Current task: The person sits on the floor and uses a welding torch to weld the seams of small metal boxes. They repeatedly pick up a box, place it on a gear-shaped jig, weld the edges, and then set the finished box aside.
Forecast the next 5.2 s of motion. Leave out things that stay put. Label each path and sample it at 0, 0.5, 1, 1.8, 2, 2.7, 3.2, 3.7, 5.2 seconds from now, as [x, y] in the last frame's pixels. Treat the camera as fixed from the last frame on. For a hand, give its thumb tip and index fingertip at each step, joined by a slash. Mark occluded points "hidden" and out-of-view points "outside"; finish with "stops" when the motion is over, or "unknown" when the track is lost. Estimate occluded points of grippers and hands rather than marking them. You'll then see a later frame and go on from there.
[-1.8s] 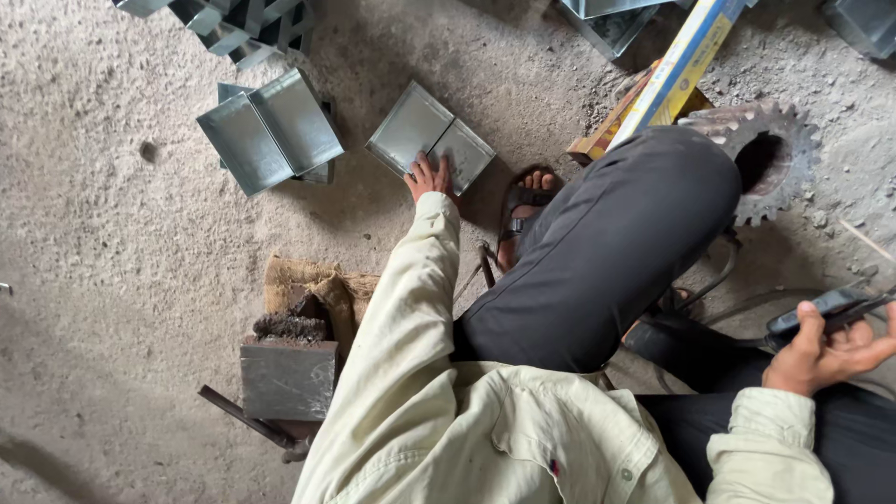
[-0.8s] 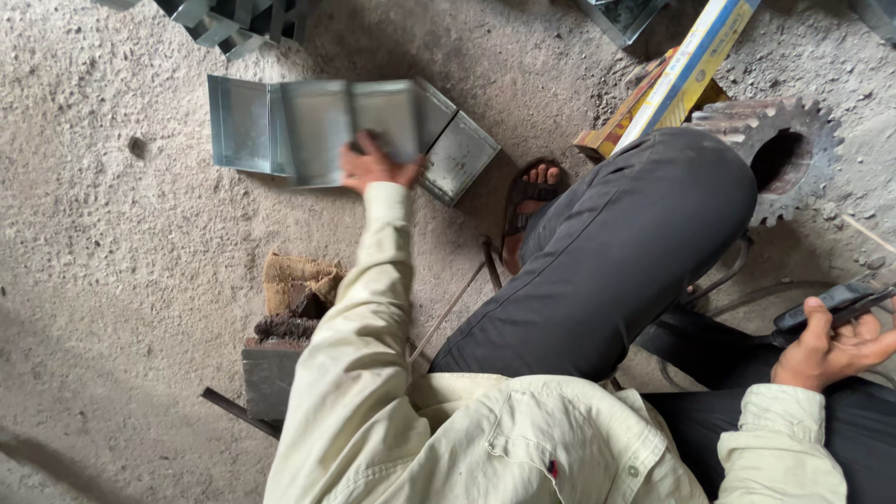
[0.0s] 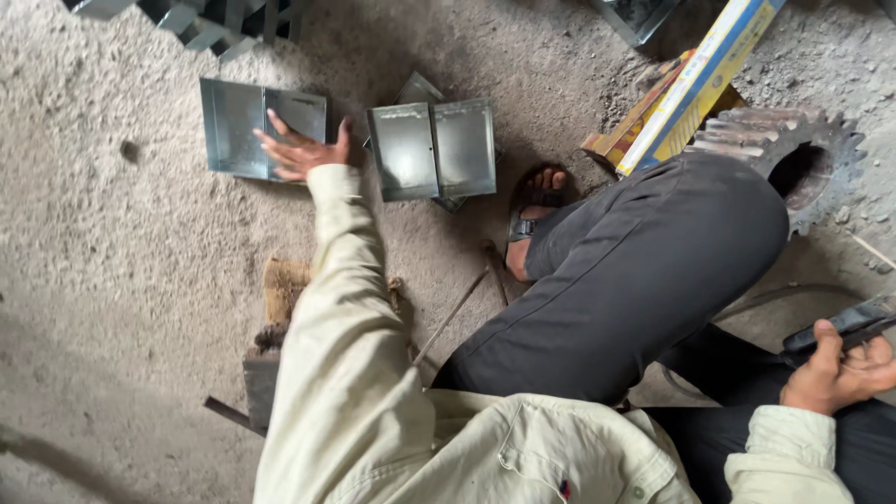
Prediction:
welding electrode holder: [844, 326] [846, 325] [835, 314] [895, 364] [872, 366] outside outside outside outside
shallow metal box: [297, 129] [295, 147] [392, 174] [566, 127] [872, 40] outside outside outside [861, 208]
shallow metal box: [232, 126] [244, 150] [343, 174] [811, 371] stops
left hand: [352, 121]/[271, 118] [333, 177]/[264, 148] [413, 218]/[364, 185] [511, 150]/[521, 136] [706, 59]/[755, 31] [871, 161]/[861, 160] outside outside [797, 196]/[823, 156]
right hand: [818, 334]/[873, 333] [811, 333]/[894, 323] [801, 327]/[884, 318] [892, 370]/outside outside [867, 309]/outside [857, 297]/outside [847, 294]/outside [876, 308]/outside

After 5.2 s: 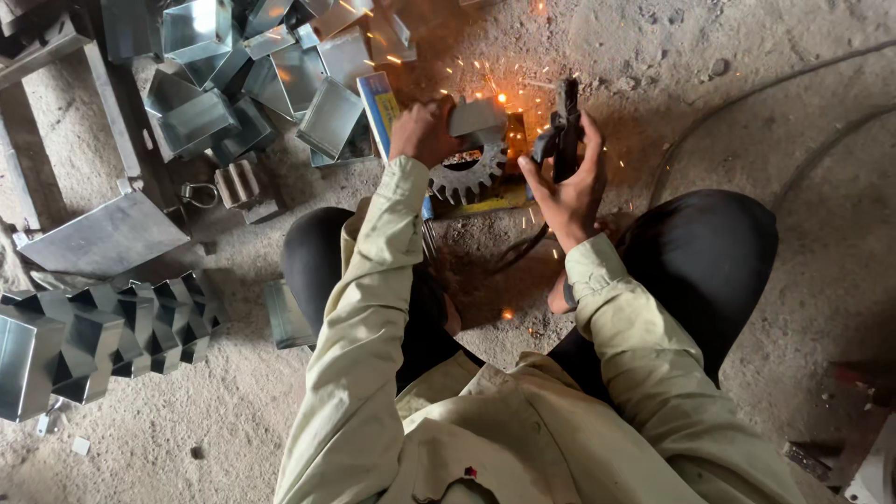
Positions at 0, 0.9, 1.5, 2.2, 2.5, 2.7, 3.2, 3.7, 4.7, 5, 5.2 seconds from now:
welding electrode holder: [563, 134] [540, 144] [541, 144] [542, 145] [545, 143] [542, 143] [560, 141] [563, 140] [543, 145] [543, 149] [549, 150]
shallow metal box: [459, 122] [446, 105] [448, 107] [448, 108] [448, 108] [449, 109] [446, 112] [450, 108] [452, 138] stops
left hand: [469, 133]/[453, 104] [442, 104]/[444, 116] [414, 119]/[413, 120] [414, 124]/[428, 132] [412, 126]/[423, 132] [413, 127]/[417, 132] [432, 104]/[441, 108] [456, 120]/[463, 124] [344, 56]/[327, 37] [363, 55]/[345, 41] [351, 60]/[341, 36]
right hand: [525, 157]/[587, 109] [506, 174]/[557, 120] [507, 173]/[558, 120] [513, 174]/[561, 119] [514, 173]/[562, 118] [514, 172]/[561, 119] [520, 168]/[577, 119] [521, 169]/[582, 120] [512, 175]/[560, 124] stops

